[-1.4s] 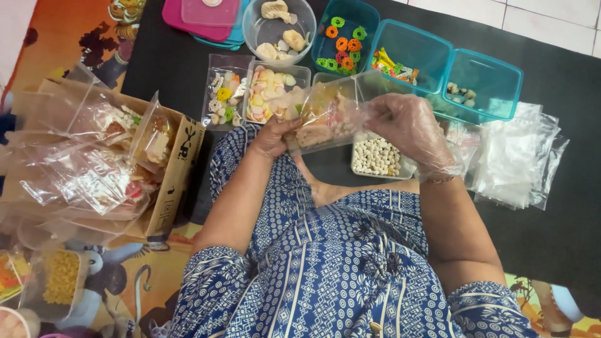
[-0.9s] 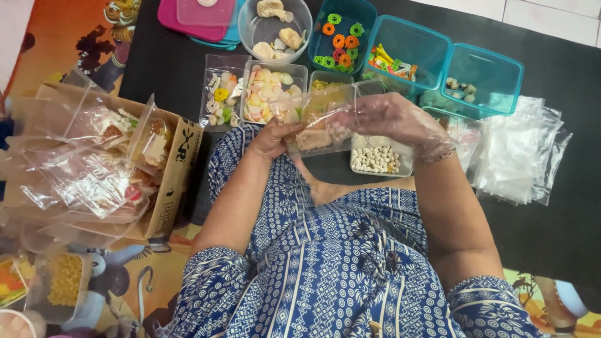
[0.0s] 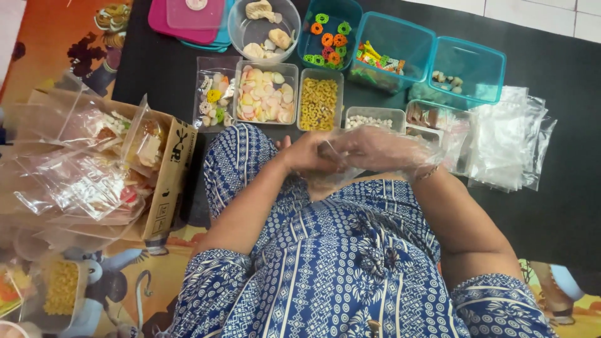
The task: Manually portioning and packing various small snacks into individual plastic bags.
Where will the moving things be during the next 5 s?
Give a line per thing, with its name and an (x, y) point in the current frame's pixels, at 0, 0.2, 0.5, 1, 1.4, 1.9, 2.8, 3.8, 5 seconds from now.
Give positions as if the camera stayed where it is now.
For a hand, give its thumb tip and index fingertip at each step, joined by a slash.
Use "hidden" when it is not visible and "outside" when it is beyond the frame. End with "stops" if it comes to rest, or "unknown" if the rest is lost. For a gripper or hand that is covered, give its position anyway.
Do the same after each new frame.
clear zip bag of mixed snacks: (333, 167) (334, 169) (339, 171) (354, 168) (346, 167) (346, 166) (343, 169) (344, 166) (338, 171)
left hand: (337, 170)/(343, 150) (337, 169)/(342, 149) (352, 172)/(354, 150) (357, 170)/(360, 154) (351, 158)/(351, 143) (355, 162)/(356, 148) (355, 152)/(356, 146) (350, 147)/(351, 148) (344, 146)/(340, 146)
right hand: (348, 158)/(329, 157) (353, 153)/(341, 145) (359, 159)/(349, 163) (409, 137)/(387, 122) (473, 109)/(432, 86) (471, 113)/(424, 90) (365, 149)/(366, 134) (370, 151)/(374, 142) (349, 150)/(351, 149)

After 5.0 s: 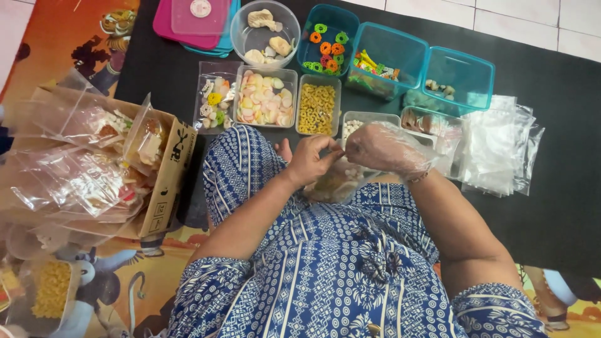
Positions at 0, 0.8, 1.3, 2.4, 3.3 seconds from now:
left hand: (342, 152)/(338, 151) (342, 157)/(339, 154) (339, 158)/(337, 152) (335, 156)/(336, 153) (328, 145)/(328, 145)
right hand: (347, 155)/(348, 154) (349, 158)/(352, 159) (359, 162)/(360, 161) (362, 161)/(361, 158) (364, 147)/(362, 149)

